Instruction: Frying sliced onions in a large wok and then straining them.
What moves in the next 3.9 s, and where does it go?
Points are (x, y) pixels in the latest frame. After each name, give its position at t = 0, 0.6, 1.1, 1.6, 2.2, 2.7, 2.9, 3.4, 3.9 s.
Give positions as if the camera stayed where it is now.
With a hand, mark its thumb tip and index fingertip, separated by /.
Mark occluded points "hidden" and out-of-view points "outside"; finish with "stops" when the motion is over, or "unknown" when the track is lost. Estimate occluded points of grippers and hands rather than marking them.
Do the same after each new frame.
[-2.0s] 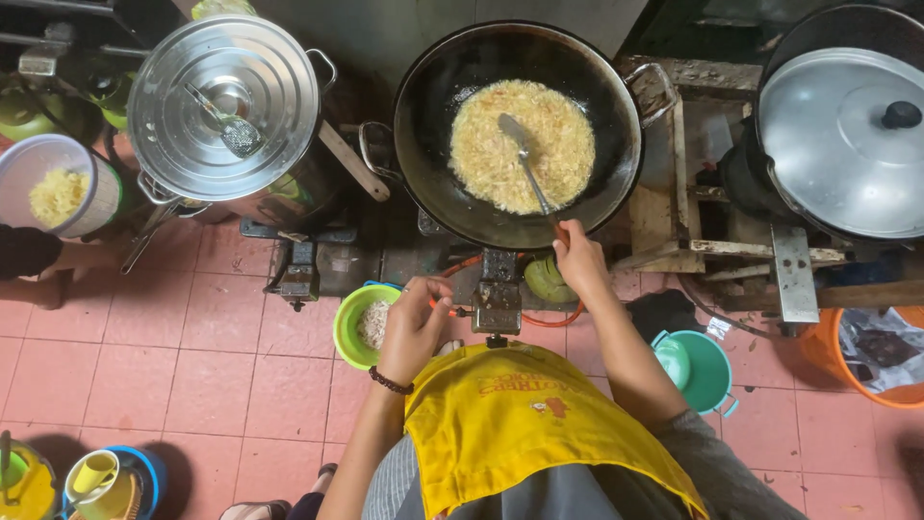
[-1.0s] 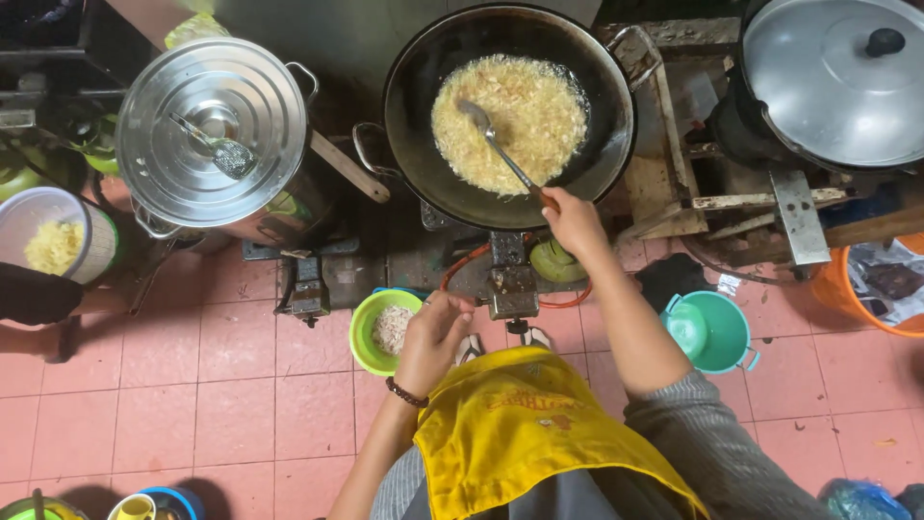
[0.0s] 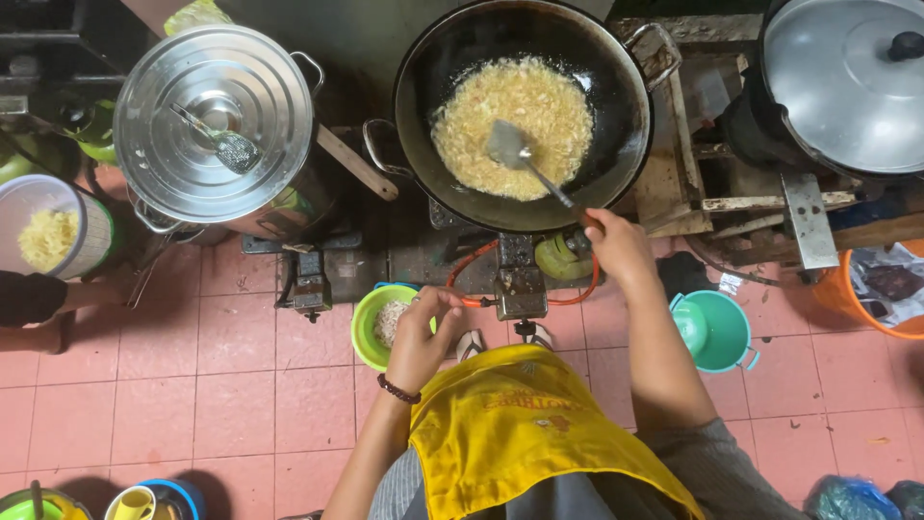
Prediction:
metal spatula with wooden handle: (541, 175) (565, 158) (559, 146) (542, 154) (519, 175) (526, 178) (527, 189) (567, 179) (556, 202)
right hand: (587, 228)/(590, 209) (590, 216)/(597, 199) (579, 205)/(586, 190) (567, 211)/(574, 195) (563, 234)/(568, 216) (566, 241)/(564, 229) (568, 247)/(569, 235) (594, 243)/(598, 229) (590, 252)/(592, 235)

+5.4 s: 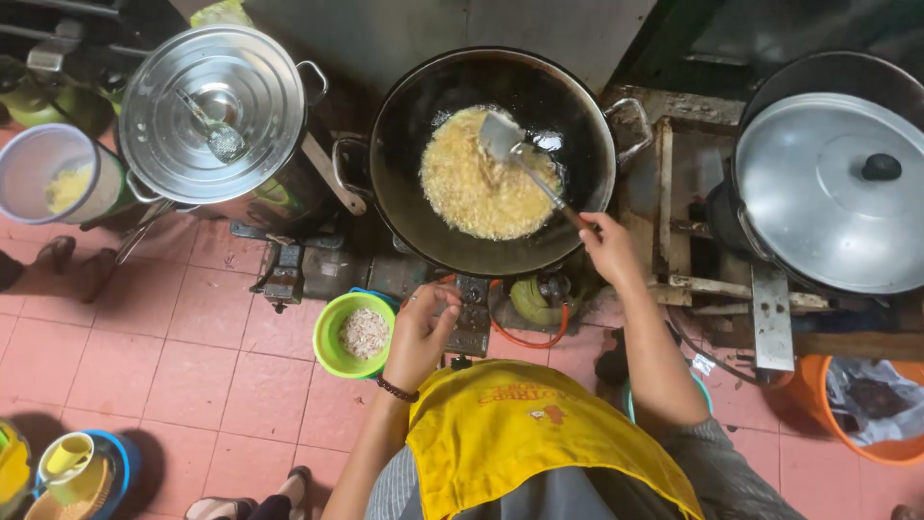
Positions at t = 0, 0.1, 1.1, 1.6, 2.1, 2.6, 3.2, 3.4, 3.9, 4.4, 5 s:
metal spatula with wooden handle: (537, 179) (560, 154) (505, 190) (504, 204) (532, 148) (516, 134) (559, 106) (545, 131) (507, 188) (458, 136) (415, 75)
left hand: (455, 308)/(454, 304) (455, 308)/(452, 303) (471, 307)/(468, 304) (475, 311)/(470, 308) (498, 321)/(491, 315) (504, 332)/(497, 327) (492, 342)/(484, 339) (461, 367)/(458, 365) (415, 379)/(410, 377) (416, 360)/(411, 358) (418, 346)/(413, 342)
right hand: (578, 233)/(580, 218) (594, 214)/(599, 196) (541, 221)/(538, 213) (561, 249)/(561, 229) (600, 202)/(597, 167) (586, 189)/(586, 166) (631, 174)/(634, 155) (625, 173)/(624, 149) (564, 218)/(558, 194) (505, 157)/(500, 141) (465, 122)/(455, 100)

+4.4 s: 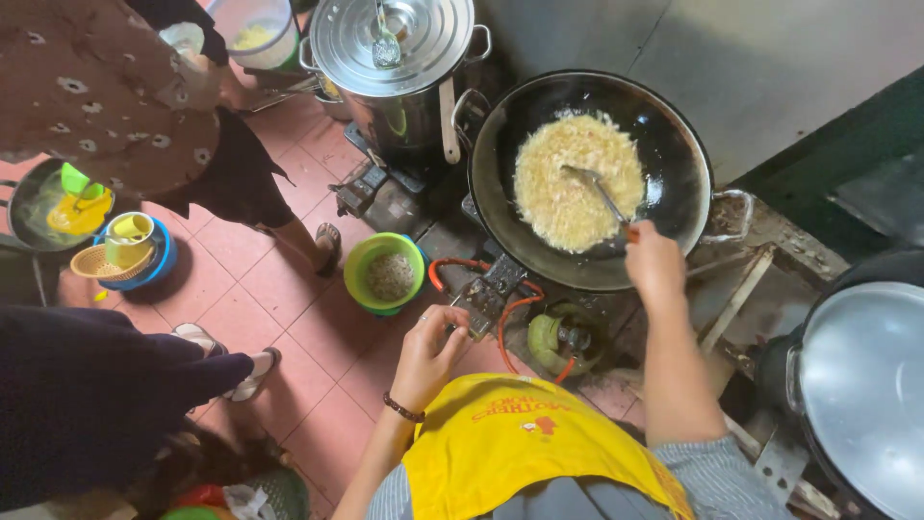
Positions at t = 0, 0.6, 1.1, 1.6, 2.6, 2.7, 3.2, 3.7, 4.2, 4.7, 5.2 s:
metal spatula with wooden handle: (608, 199) (610, 134) (607, 160) (617, 135) (593, 224) (589, 220) (582, 222) (592, 249) (595, 263) (602, 261) (631, 255)
left hand: (464, 333)/(460, 327) (473, 323)/(470, 317) (472, 327)/(468, 324) (477, 327)/(474, 323) (479, 333)/(477, 328) (477, 334)/(475, 329) (466, 327)/(464, 325) (451, 321)/(448, 316) (441, 313)/(439, 309) stops
right hand: (631, 243)/(635, 229) (616, 195)/(621, 174) (630, 218)/(633, 197) (625, 201)/(632, 176) (626, 286)/(630, 272) (615, 284)/(622, 274) (591, 283)/(602, 275) (598, 311)/(612, 301) (594, 319)/(608, 310) (605, 322)/(618, 311) (623, 314)/(635, 306)

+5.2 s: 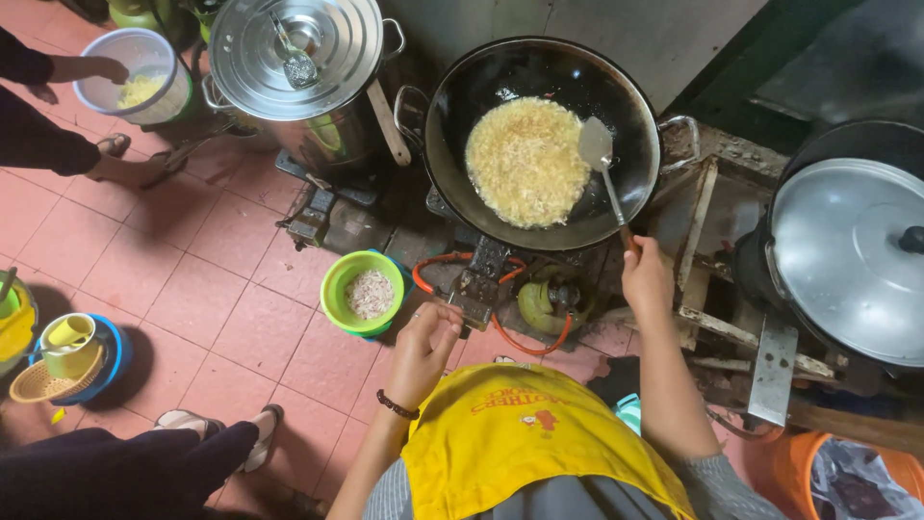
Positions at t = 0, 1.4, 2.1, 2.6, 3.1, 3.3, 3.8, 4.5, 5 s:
metal spatula with wooden handle: (612, 192) (709, 36) (592, 169) (662, 133) (561, 190) (571, 189) (624, 294) (793, 516) outside
left hand: (457, 326)/(453, 324) (487, 331)/(482, 328) (490, 336)/(488, 332) (491, 334)/(489, 331) (496, 351)/(495, 348) (493, 363)/(493, 360) (589, 407)/(591, 403) outside outside
right hand: (626, 251)/(635, 238) (703, 159)/(715, 142) (606, 249)/(614, 264) (630, 244)/(636, 247) (574, 275)/(580, 288) (567, 298)/(576, 299) (603, 381)/(585, 380) outside outside

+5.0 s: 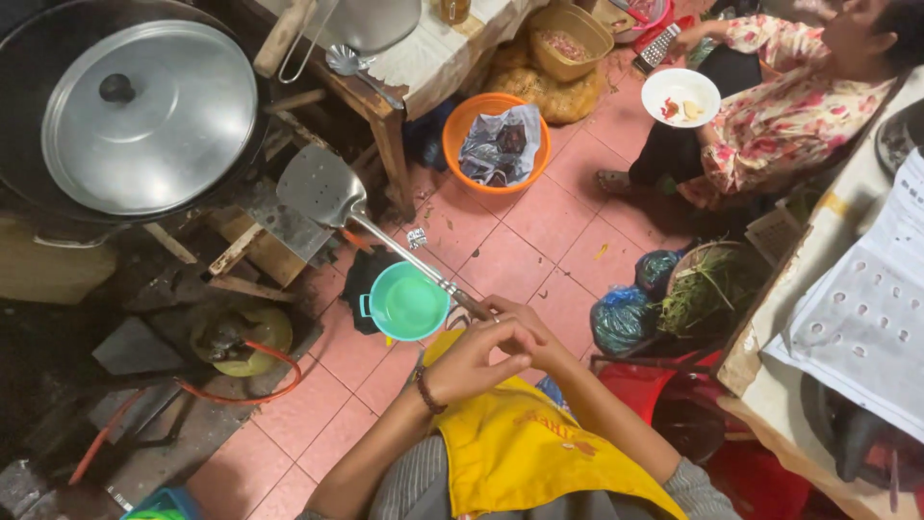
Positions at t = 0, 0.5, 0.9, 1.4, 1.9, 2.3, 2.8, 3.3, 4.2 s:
metal spatula with wooden handle: (390, 243) outside outside outside outside stops
left hand: (526, 361)/(524, 349) (504, 163)/(504, 156) (462, 84)/(462, 76) outside outside outside outside outside outside
right hand: (486, 339)/(478, 318) (493, 87)/(493, 79) outside (455, 4)/outside outside outside outside outside outside

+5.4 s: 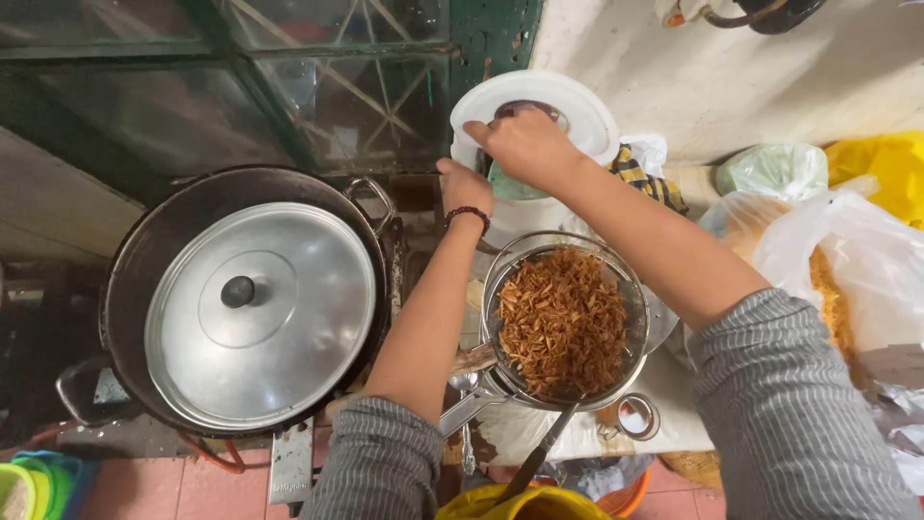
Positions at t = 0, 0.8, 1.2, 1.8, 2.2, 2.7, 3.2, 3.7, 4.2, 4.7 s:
round white bucket lid with picture sticker: (533, 121) (570, 49) (640, 194) (665, 186) stops
white plastic bucket: (517, 188) (512, 166) (513, 158) (523, 147) (522, 148) (515, 154) (509, 147) (528, 148) (543, 151) (521, 156)
small square teal plastic container: (513, 182) (513, 182) (513, 182) (497, 169) (508, 138) (548, 99) (655, 132) (627, 173) stops
left hand: (473, 175)/(455, 169) (450, 178)/(433, 170) (449, 179)/(432, 170) (458, 177)/(441, 165) (464, 169)/(444, 162) (474, 155)/(445, 124) (468, 169)/(450, 169) (481, 178)/(465, 171) (491, 180)/(473, 171) (486, 183)/(466, 194)
right hand: (498, 145)/(474, 123) (573, 61)/(550, 34) (642, 145)/(645, 133) (492, 142)/(468, 139) (530, 105)/(522, 94) (594, 111)/(599, 102) (697, 152)/(705, 128) (569, 121)/(569, 124) (495, 186)/(492, 169) unknown

